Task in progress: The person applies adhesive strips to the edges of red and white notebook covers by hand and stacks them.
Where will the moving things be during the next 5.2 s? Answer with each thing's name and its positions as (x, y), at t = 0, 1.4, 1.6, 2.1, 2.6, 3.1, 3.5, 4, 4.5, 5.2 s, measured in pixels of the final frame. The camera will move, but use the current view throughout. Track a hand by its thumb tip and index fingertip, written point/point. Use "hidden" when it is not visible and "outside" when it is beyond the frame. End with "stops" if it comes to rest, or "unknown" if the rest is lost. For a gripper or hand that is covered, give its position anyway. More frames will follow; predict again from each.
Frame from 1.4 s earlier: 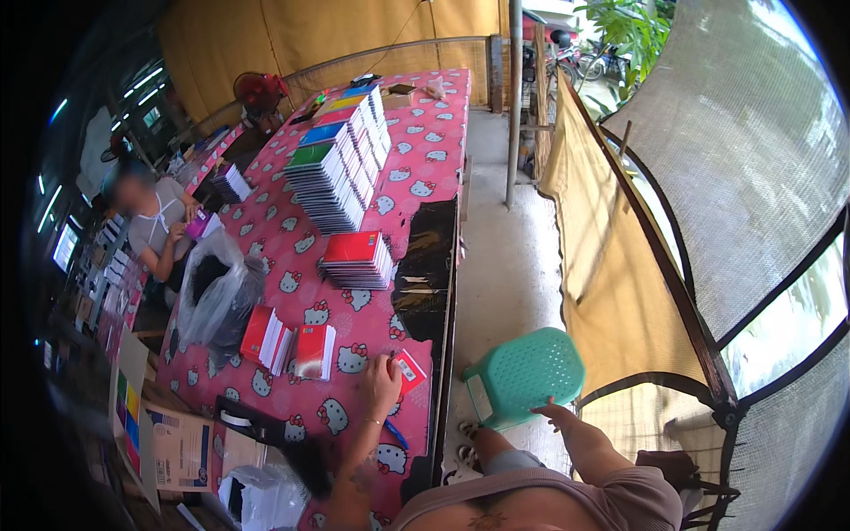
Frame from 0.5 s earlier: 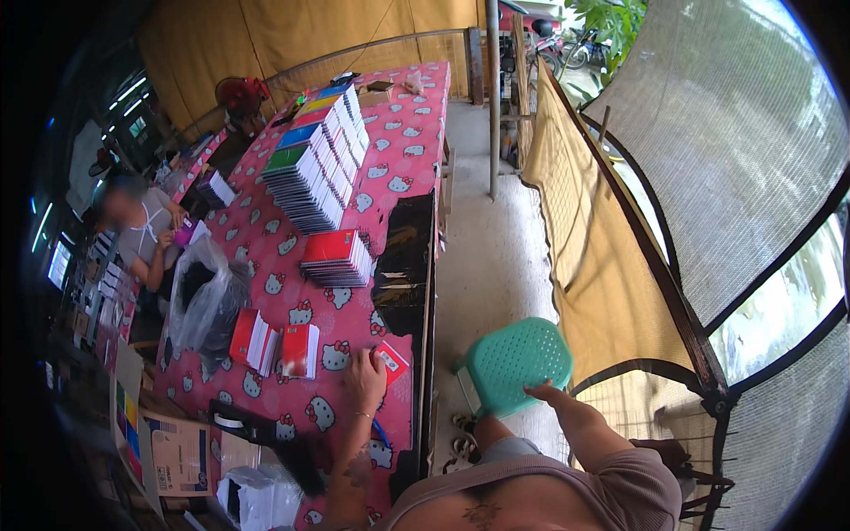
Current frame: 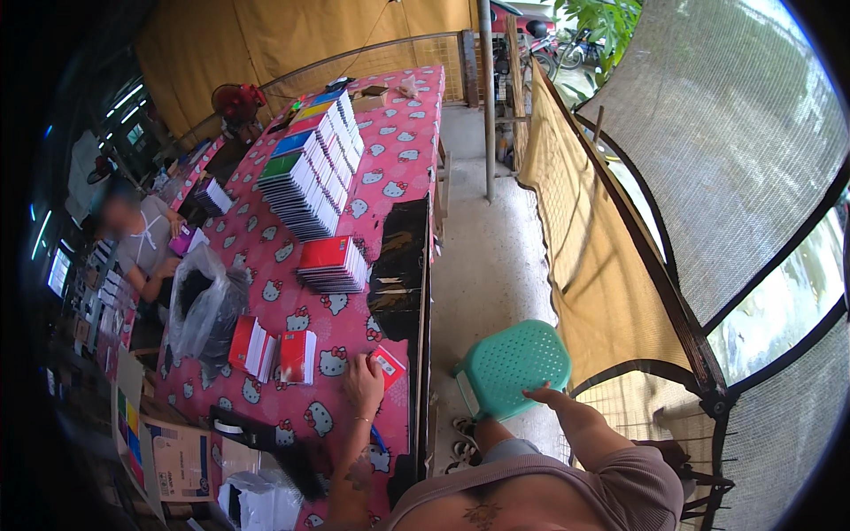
right hand: (519, 390)/(526, 390) (512, 395)/(515, 401) (515, 396)/(517, 401) (509, 394)/(511, 400) (510, 392)/(522, 394) stops

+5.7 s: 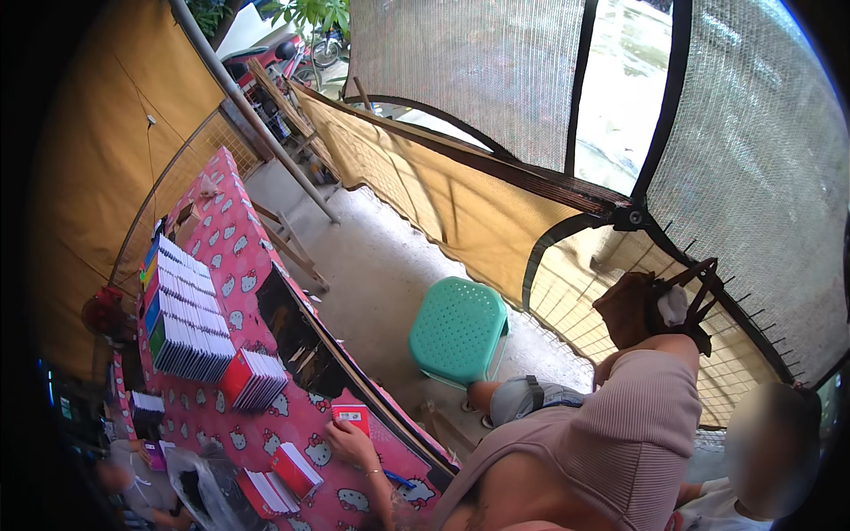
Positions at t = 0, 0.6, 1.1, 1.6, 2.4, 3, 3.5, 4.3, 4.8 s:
right hand: (551, 378)/(552, 368) (540, 370)/(543, 360) (536, 367)/(539, 358) unknown

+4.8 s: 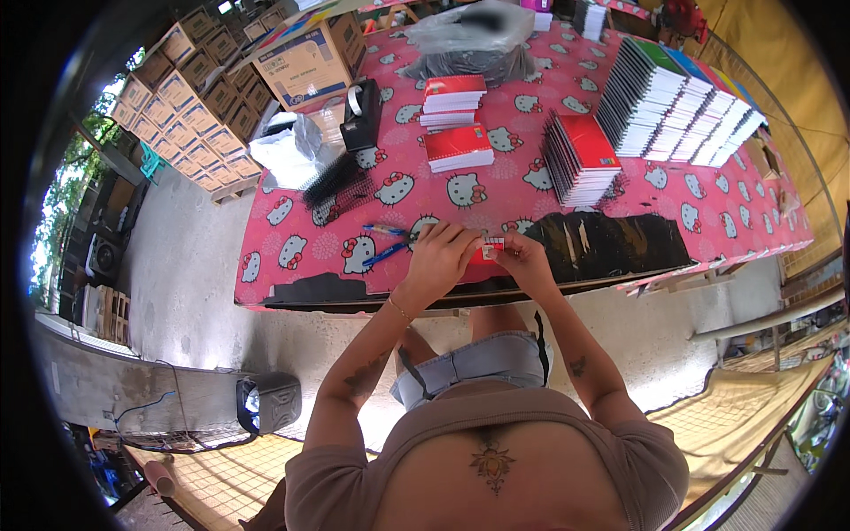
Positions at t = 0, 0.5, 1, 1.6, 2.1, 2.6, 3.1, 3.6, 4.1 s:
red spiral notebook: (486, 251) (475, 255) (477, 239) (476, 238) (477, 236) (526, 187) (596, 149) (591, 141) (591, 141)
red spiral notebook: hidden hidden hidden hidden hidden (456, 133) (456, 133) (487, 159) (485, 225)
blue-handled pliers: (389, 242) (389, 242) (381, 234) (454, 260) (453, 252) (400, 227) stops
left hand: (479, 249)/(475, 237) (487, 268)/(479, 246) (410, 247)/(410, 220) (441, 253)/(461, 257) (445, 248)/(458, 250) (496, 183)/(485, 138) (517, 128)/(512, 107) (466, 175)/(471, 165) (369, 202)/(360, 187)
right hand: (491, 254)/(492, 248) (484, 269)/(485, 245) (476, 229)/(476, 219) (474, 232)/(475, 222) (472, 230)/(474, 219) (537, 175)/(539, 159) (602, 135)/(612, 134) (526, 187)/(532, 158) (501, 233)/(501, 223)

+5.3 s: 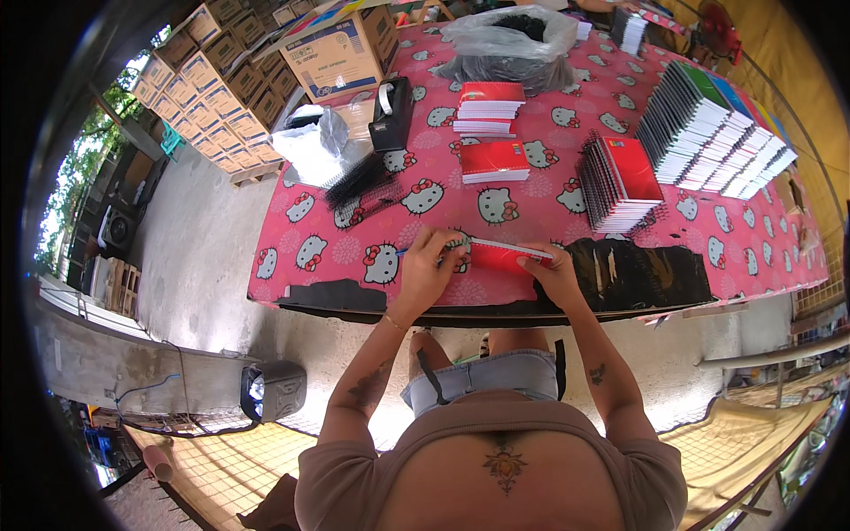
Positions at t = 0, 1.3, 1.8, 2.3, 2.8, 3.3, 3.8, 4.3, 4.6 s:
red spiral notebook: (507, 258) (520, 264) (524, 262) (523, 273) (529, 267) (515, 261) (506, 254) stops
blue-handled pliers: (406, 251) (406, 251) (406, 251) (406, 251) (406, 251) (406, 251) (426, 256) (484, 271) (483, 256)
black spiral binding coil: (452, 243) (469, 234) (491, 237) (518, 267) (529, 262) (527, 240) (515, 239) (504, 238) (515, 234)
left hand: (462, 248)/(459, 236) (504, 293)/(494, 244) (513, 300)/(497, 253) (516, 291)/(500, 242) (532, 290)/(516, 238) (524, 285)/(519, 248) (434, 263)/(431, 237) (469, 262)/(490, 271) (475, 273)/(478, 252)
right hand: (519, 263)/(517, 250) (525, 264)/(524, 249) (519, 262)/(519, 246) (512, 281)/(505, 261) (515, 281)/(510, 262) (516, 280)/(524, 241) (511, 245)/(510, 233) stops

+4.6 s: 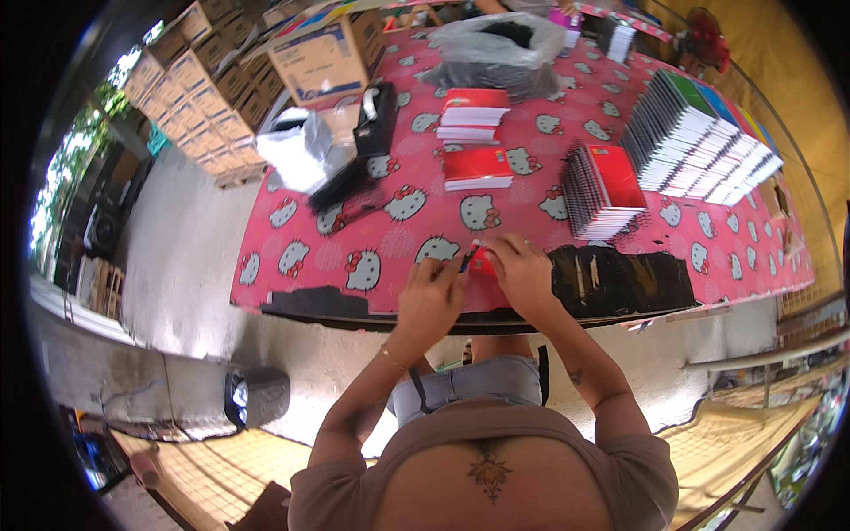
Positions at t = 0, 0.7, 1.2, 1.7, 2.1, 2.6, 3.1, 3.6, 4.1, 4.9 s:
red spiral notebook: (487, 262) (523, 243) (621, 173) (613, 175) stops
red spiral notebook: (477, 165) (477, 165) (477, 165) (477, 165) (477, 165) (471, 161) (502, 253) (497, 253) (497, 260) (502, 266)
blue-handled pliers: (462, 264) (416, 250) stops
black spiral binding coil: (495, 242) (526, 231) (589, 175) (585, 172) hidden hidden hidden hidden hidden hidden
black spiral binding coil: hidden hidden hidden hidden hidden hidden (353, 206) (437, 237) (443, 239) (455, 244)
left hand: (454, 280)/(458, 259) (501, 214)/(510, 192) (594, 153)/(594, 129) (590, 161)/(575, 140) (594, 156)/(563, 146) (453, 190)/(464, 170) (369, 210)/(369, 204) (449, 250)/(452, 239) (462, 247)/(459, 232) (476, 258)/(471, 245)
right hand: (490, 255)/(490, 242) (538, 243)/(540, 219) (671, 174)/(666, 159) (640, 178)/(635, 168) (618, 160)/(616, 146) (599, 216)/(607, 179) (510, 256)/(518, 232) (506, 259)/(501, 244) (507, 264)/(500, 250) (515, 268)/(508, 253)

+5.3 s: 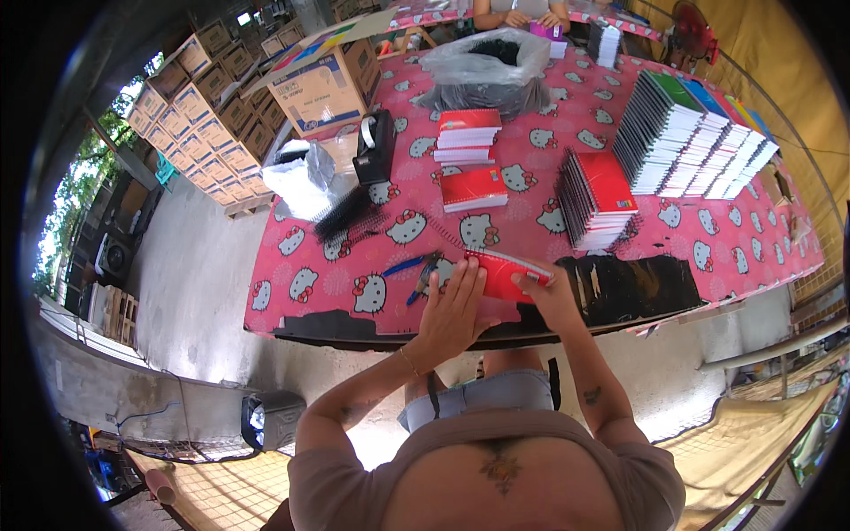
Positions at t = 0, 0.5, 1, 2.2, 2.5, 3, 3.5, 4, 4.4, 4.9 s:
red spiral notebook: (507, 276) (508, 286) (514, 279) (512, 288) (496, 282) (505, 277) (486, 269) (487, 266) stops
blue-handled pliers: (417, 271) (417, 271) (417, 271) (417, 271) (417, 271) (417, 271) (417, 271) (452, 290) (459, 281) (447, 285)
black spiral binding coil: (462, 244) (482, 269) (476, 252) (487, 272) (489, 258) (510, 256) (482, 260) hidden hidden hidden
left hand: (498, 316)/(483, 268) (500, 313)/(485, 266) (512, 311)/(496, 262) (531, 300)/(509, 248) (535, 315)/(520, 260) (520, 298)/(507, 259) (477, 272)/(479, 256) (441, 281)/(454, 275) (445, 275)/(470, 273) (453, 278)/(464, 275)
right hand: (511, 280)/(507, 266) (507, 290)/(499, 271) (510, 285)/(505, 272) (506, 295)/(501, 285) (508, 290)/(505, 285) (499, 293)/(508, 257) (494, 269)/(489, 255) (490, 256)/(488, 244) stops

